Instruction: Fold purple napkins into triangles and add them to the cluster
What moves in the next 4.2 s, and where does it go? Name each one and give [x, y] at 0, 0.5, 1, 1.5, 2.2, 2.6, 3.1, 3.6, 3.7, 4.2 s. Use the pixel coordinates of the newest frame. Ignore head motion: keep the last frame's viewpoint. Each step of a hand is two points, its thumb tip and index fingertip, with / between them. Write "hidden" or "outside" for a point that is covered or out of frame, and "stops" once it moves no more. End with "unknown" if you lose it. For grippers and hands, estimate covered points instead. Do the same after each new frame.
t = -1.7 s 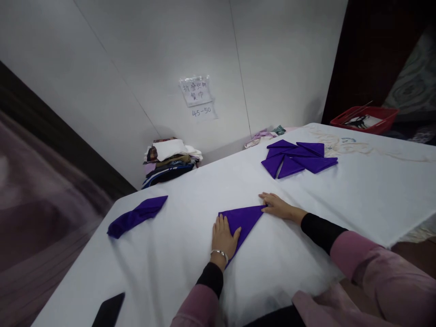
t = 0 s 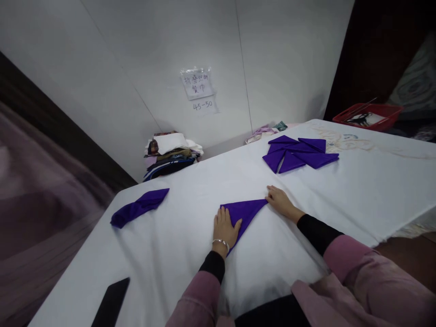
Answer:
left hand: [240, 219]/[226, 209] [241, 219]/[228, 208] [243, 220]/[233, 209] [243, 222]/[243, 210] unknown

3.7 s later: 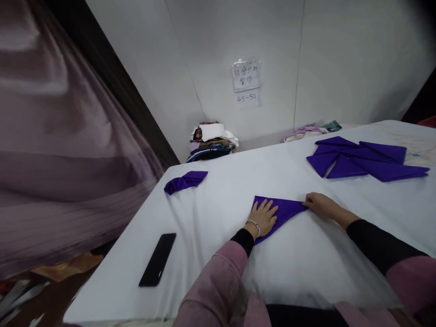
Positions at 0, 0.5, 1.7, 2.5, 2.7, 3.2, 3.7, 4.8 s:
left hand: [277, 217]/[278, 206] [283, 220]/[278, 206] [283, 225]/[278, 206] unknown
right hand: [302, 203]/[308, 206] [309, 202]/[307, 203] [308, 203]/[309, 202] [311, 205]/[308, 203] [312, 207]/[309, 204] [313, 205]/[311, 207] [269, 221]/[262, 204] [265, 220]/[260, 202]

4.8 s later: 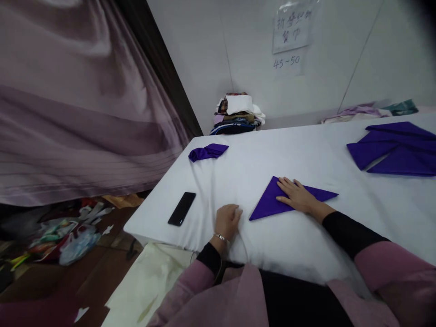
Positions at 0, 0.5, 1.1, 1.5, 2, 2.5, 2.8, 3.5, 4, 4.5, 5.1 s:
left hand: [241, 212]/[241, 207] [252, 222]/[252, 219] [248, 220]/[254, 220] [253, 209]/[257, 203] [290, 205]/[278, 184] [289, 204]/[277, 185] [288, 198]/[281, 184] [300, 209]/[287, 184] unknown
right hand: [277, 199]/[275, 183] [278, 198]/[275, 182] [278, 198]/[274, 183] [278, 199]/[274, 183] [277, 196]/[274, 182] [284, 204]/[280, 187] [284, 205]/[281, 187] [291, 206]/[286, 185] [332, 194]/[326, 186] [330, 195]/[331, 195] [330, 192]/[328, 195]

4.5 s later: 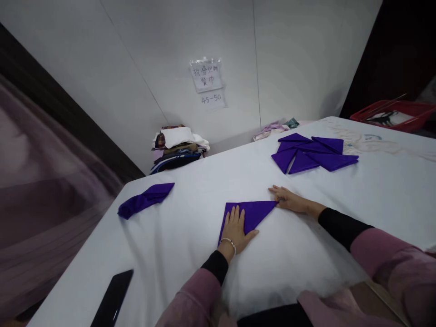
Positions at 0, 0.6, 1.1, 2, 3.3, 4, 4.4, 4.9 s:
right hand: [275, 206]/[277, 205] [275, 202]/[275, 205] [279, 202]/[274, 202] [277, 201]/[271, 195] [241, 230]/[234, 211] [243, 230]/[236, 211] stops

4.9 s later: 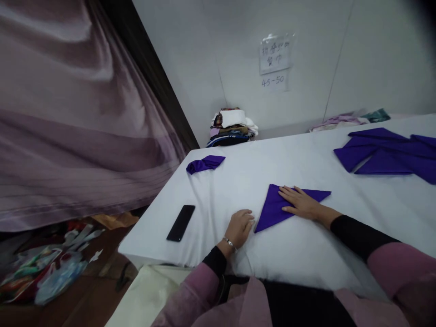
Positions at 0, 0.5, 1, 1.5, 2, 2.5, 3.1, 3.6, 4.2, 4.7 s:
left hand: [253, 221]/[257, 220] [282, 203]/[279, 190] [281, 201]/[278, 190] [285, 197]/[282, 191] [326, 195]/[323, 186] [325, 197]/[322, 192] [324, 196]/[322, 191] [324, 194]/[323, 192] [322, 191]/[324, 193] [319, 191]/[316, 192]
right hand: [283, 210]/[276, 192] [283, 210]/[276, 191] [294, 209]/[289, 189] [333, 194]/[327, 186] [327, 192]/[326, 193] [329, 194]/[326, 194] [328, 193]/[328, 194] [328, 191]/[328, 194] [325, 191]/[325, 195] [325, 191]/[325, 195]

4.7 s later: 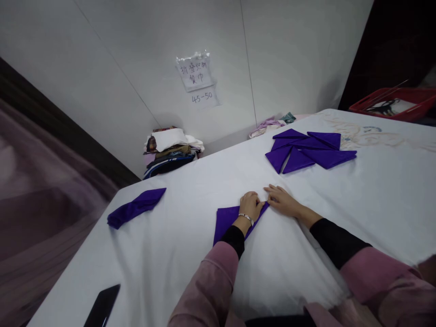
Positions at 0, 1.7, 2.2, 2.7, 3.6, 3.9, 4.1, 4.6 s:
purple triangular folded napkin: [232, 223] [236, 226] [239, 228] [237, 228] [238, 228] [239, 227] [245, 227] [245, 231]
left hand: [264, 203]/[261, 204] [260, 202]/[262, 203] [231, 201]/[231, 201] [222, 215]/[221, 218] [221, 215]/[221, 216] [207, 229]/[214, 222] [211, 263]/[224, 247] [234, 257]/[246, 251]
right hand: [267, 202]/[269, 205] [258, 200]/[254, 192] [247, 210]/[247, 195] [245, 217]/[246, 201] [244, 222]/[242, 205] [245, 220]/[243, 204] [249, 219]/[245, 204] [251, 221]/[245, 204]

